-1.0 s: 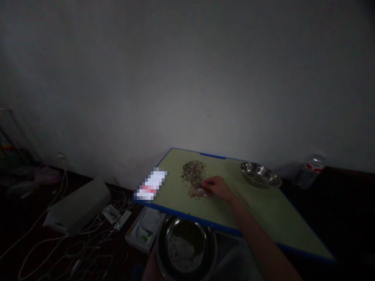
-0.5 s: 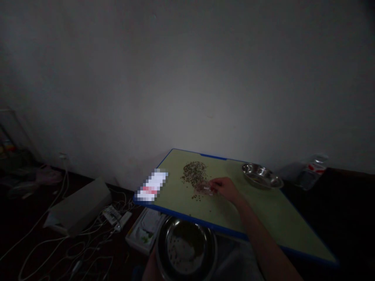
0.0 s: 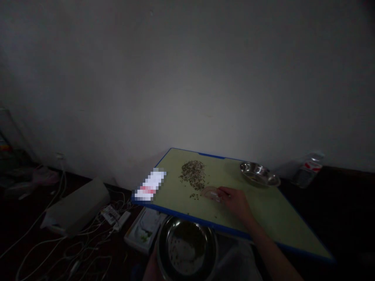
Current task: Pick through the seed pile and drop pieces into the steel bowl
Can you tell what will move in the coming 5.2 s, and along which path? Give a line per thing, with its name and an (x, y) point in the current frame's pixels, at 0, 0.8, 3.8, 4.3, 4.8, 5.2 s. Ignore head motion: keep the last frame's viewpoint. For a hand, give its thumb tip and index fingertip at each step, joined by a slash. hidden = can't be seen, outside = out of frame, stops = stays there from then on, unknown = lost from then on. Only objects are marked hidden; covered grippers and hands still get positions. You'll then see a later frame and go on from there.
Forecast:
clear plastic scraper: (212, 194) (209, 193) (218, 207) (197, 204) (202, 197) (210, 197)
steel bowl with green seeds: (187, 248) (188, 247) (199, 251) (187, 247) stops
left hand: (161, 233)/(181, 224) (161, 238)/(183, 230) (175, 236)/(192, 231) (164, 232)/(190, 233) (163, 234)/(191, 233) (161, 234)/(189, 233)
right hand: (220, 191)/(215, 194) (217, 190)/(212, 193) (229, 206)/(225, 208) (206, 199)/(204, 207) (212, 194)/(208, 198) (217, 193)/(213, 196)

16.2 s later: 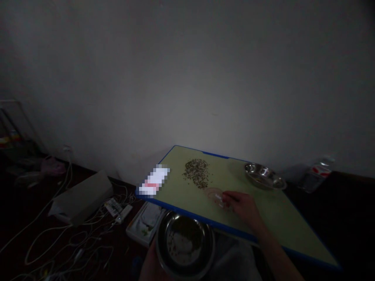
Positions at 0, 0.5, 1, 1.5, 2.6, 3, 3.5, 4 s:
clear plastic scraper: (214, 196) (217, 195) (211, 192) (206, 189) (201, 186) (198, 187) (195, 198) (196, 185)
steel bowl with green seeds: (185, 243) (182, 240) (181, 240) stops
left hand: (160, 229)/(181, 231) (161, 230)/(177, 225) (161, 230)/(177, 228) (160, 230)/(178, 230) (158, 231)/(174, 226) (159, 229)/(170, 233) (158, 228)/(175, 226) (158, 228)/(173, 228)
right hand: (222, 195)/(219, 198) (225, 196)/(222, 198) (219, 193)/(216, 195) (215, 192)/(212, 195) (208, 188)/(206, 191) (206, 190)/(203, 189) (208, 201)/(201, 200) (205, 191)/(201, 189)

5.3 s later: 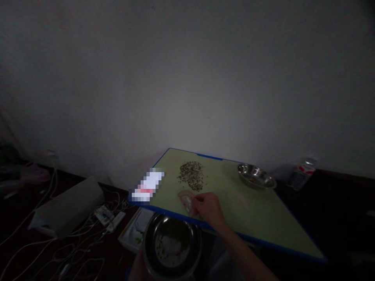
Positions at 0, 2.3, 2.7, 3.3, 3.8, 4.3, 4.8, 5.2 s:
clear plastic scraper: (187, 201) (202, 181) (198, 182) (198, 182) (196, 184) (194, 186) stops
steel bowl with green seeds: (173, 245) (182, 250) stops
left hand: (152, 236)/(171, 233) (155, 238)/(179, 231) (157, 240)/(178, 235) (154, 239)/(179, 235) (152, 245)/(174, 236) (156, 240)/(173, 226) (155, 237)/(171, 220) (155, 243)/(177, 233)
right hand: (193, 198)/(191, 208) (207, 182)/(204, 180) (204, 183)/(201, 181) (205, 183)/(201, 182) (203, 186)/(198, 182) (202, 186)/(197, 183) stops

